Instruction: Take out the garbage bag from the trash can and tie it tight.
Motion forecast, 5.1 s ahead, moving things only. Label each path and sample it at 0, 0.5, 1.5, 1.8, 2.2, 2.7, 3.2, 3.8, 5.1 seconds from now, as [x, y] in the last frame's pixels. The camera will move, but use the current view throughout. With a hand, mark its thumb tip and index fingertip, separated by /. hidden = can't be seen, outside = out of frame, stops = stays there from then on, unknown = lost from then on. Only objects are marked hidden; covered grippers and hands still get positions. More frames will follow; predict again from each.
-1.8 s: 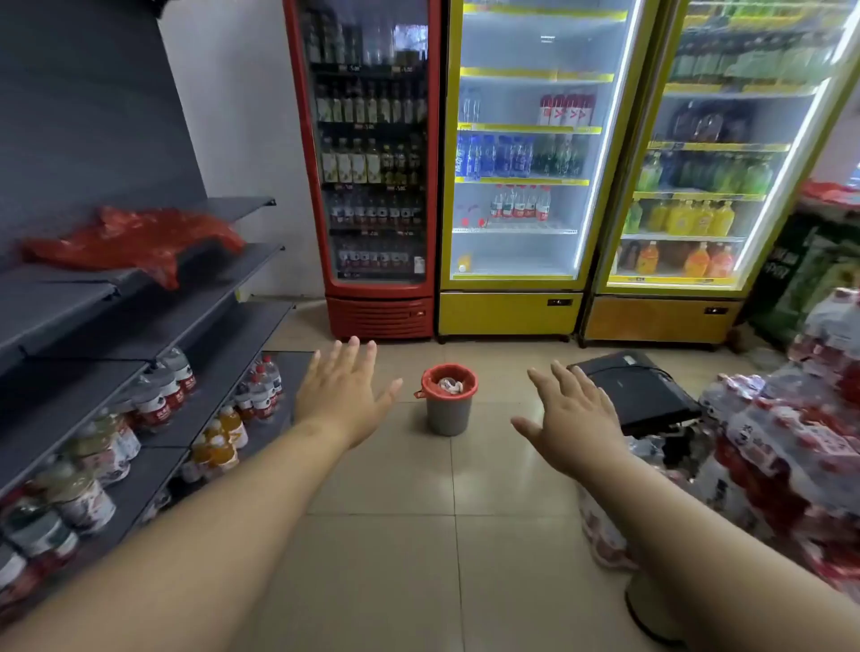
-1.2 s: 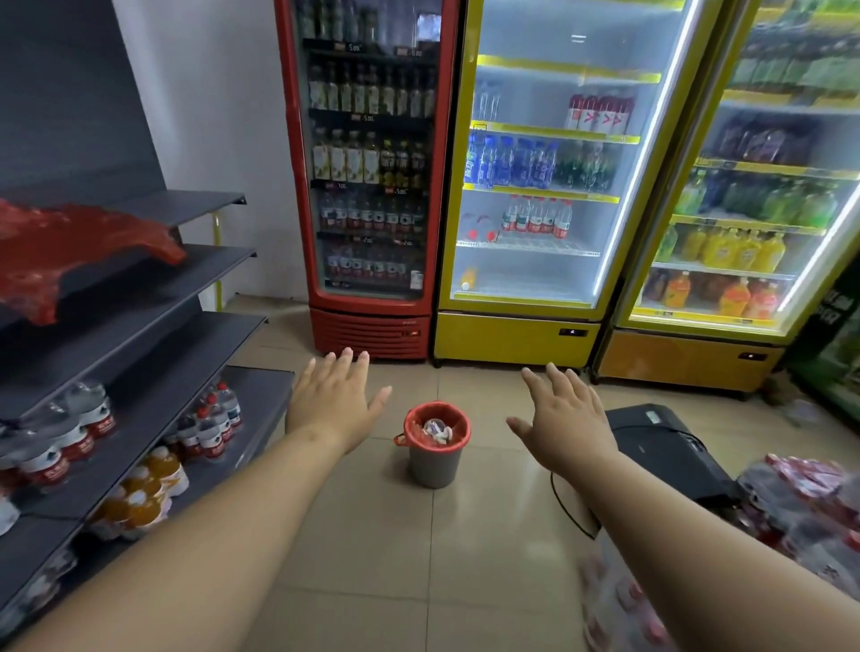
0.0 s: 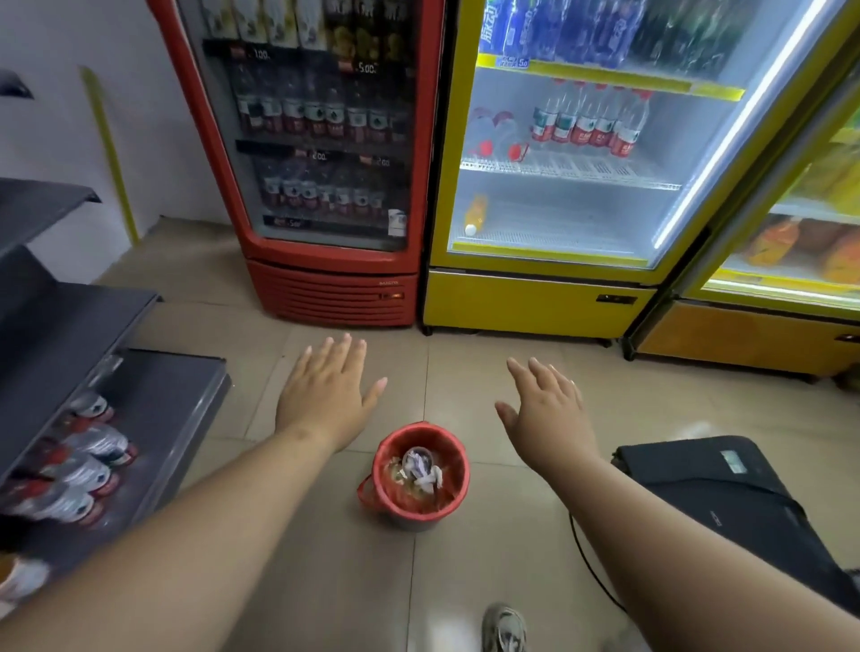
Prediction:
left hand: [381, 372]/[358, 330] [400, 382]/[373, 364] [363, 468]/[361, 480] [367, 480]/[373, 486] [382, 463]/[386, 466] [389, 434]/[395, 431] [427, 420]/[439, 425] [423, 414]/[437, 425] [409, 439]/[409, 440]
right hand: [497, 394]/[513, 349] [488, 368]/[489, 345] [458, 449]/[459, 464] [458, 458]/[461, 460] [456, 431]/[460, 435] [439, 425]/[438, 423] [437, 409]/[434, 403] [427, 426]/[428, 422] [448, 439]/[450, 445]

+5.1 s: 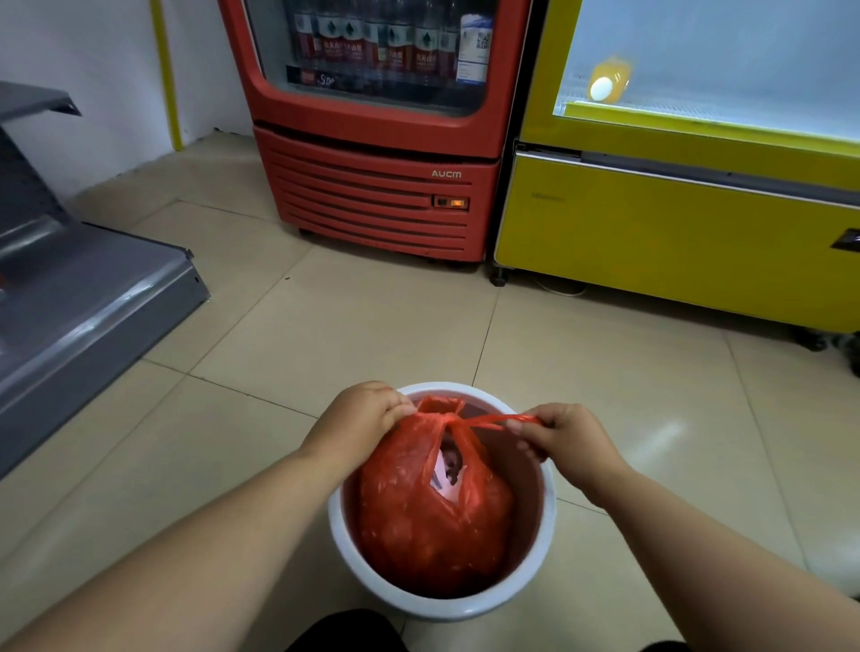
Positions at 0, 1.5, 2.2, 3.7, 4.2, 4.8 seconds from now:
left hand: [414, 403]/[415, 407] [485, 387]/[498, 412] [453, 398]/[474, 402] [441, 421]/[438, 431] [434, 414]/[431, 414] [372, 400]/[373, 378]
right hand: [505, 424]/[508, 438] [479, 340]/[471, 343] [495, 377]/[490, 378] [451, 429]/[459, 431] [429, 448]/[443, 424] [440, 439]/[449, 440]

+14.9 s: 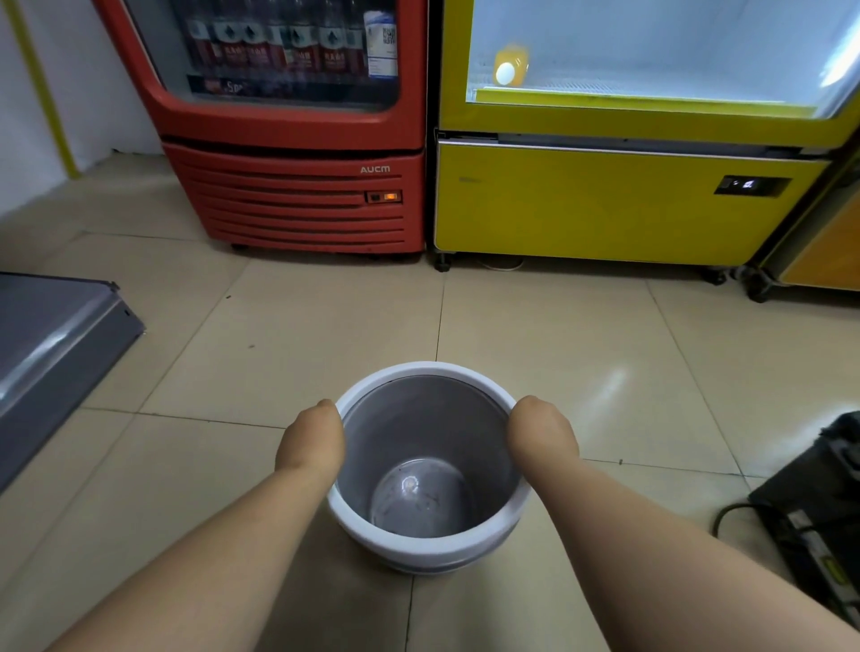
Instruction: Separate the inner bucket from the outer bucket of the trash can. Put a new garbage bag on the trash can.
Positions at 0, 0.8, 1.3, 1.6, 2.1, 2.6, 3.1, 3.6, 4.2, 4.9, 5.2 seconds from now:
white plastic trash can ring: [429, 460] [464, 406] [640, 387] [616, 482] [592, 537] [596, 530] stops
left hand: [320, 426]/[325, 425] [369, 359]/[365, 351] [508, 345]/[493, 319] [505, 375]/[495, 344] [486, 397]/[473, 380] [460, 371]/[443, 358] unknown
right hand: [534, 427]/[526, 423] [575, 392]/[572, 391] [744, 422]/[748, 420] [705, 518]/[711, 517] [675, 566]/[678, 566] [631, 446]/[633, 422] outside unknown

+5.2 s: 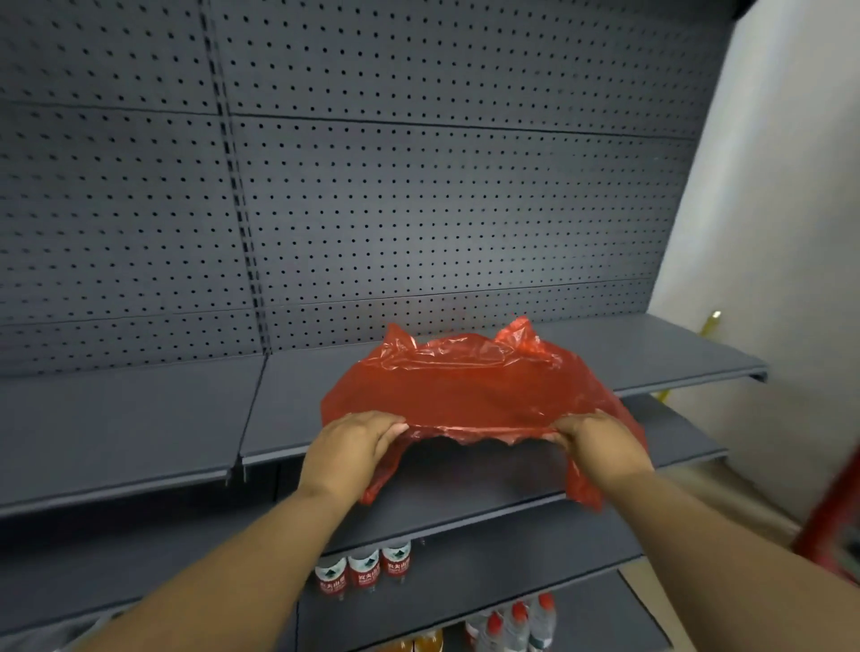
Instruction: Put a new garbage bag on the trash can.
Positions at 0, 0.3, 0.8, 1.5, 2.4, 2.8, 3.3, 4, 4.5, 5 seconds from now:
empty red plastic bag: [473, 390] [634, 477] outside hidden outside outside outside outside outside outside
left hand: [410, 424]/[404, 423] [539, 501]/[534, 493] outside unknown
right hand: [544, 431]/[539, 430] [738, 590]/[733, 583] unknown

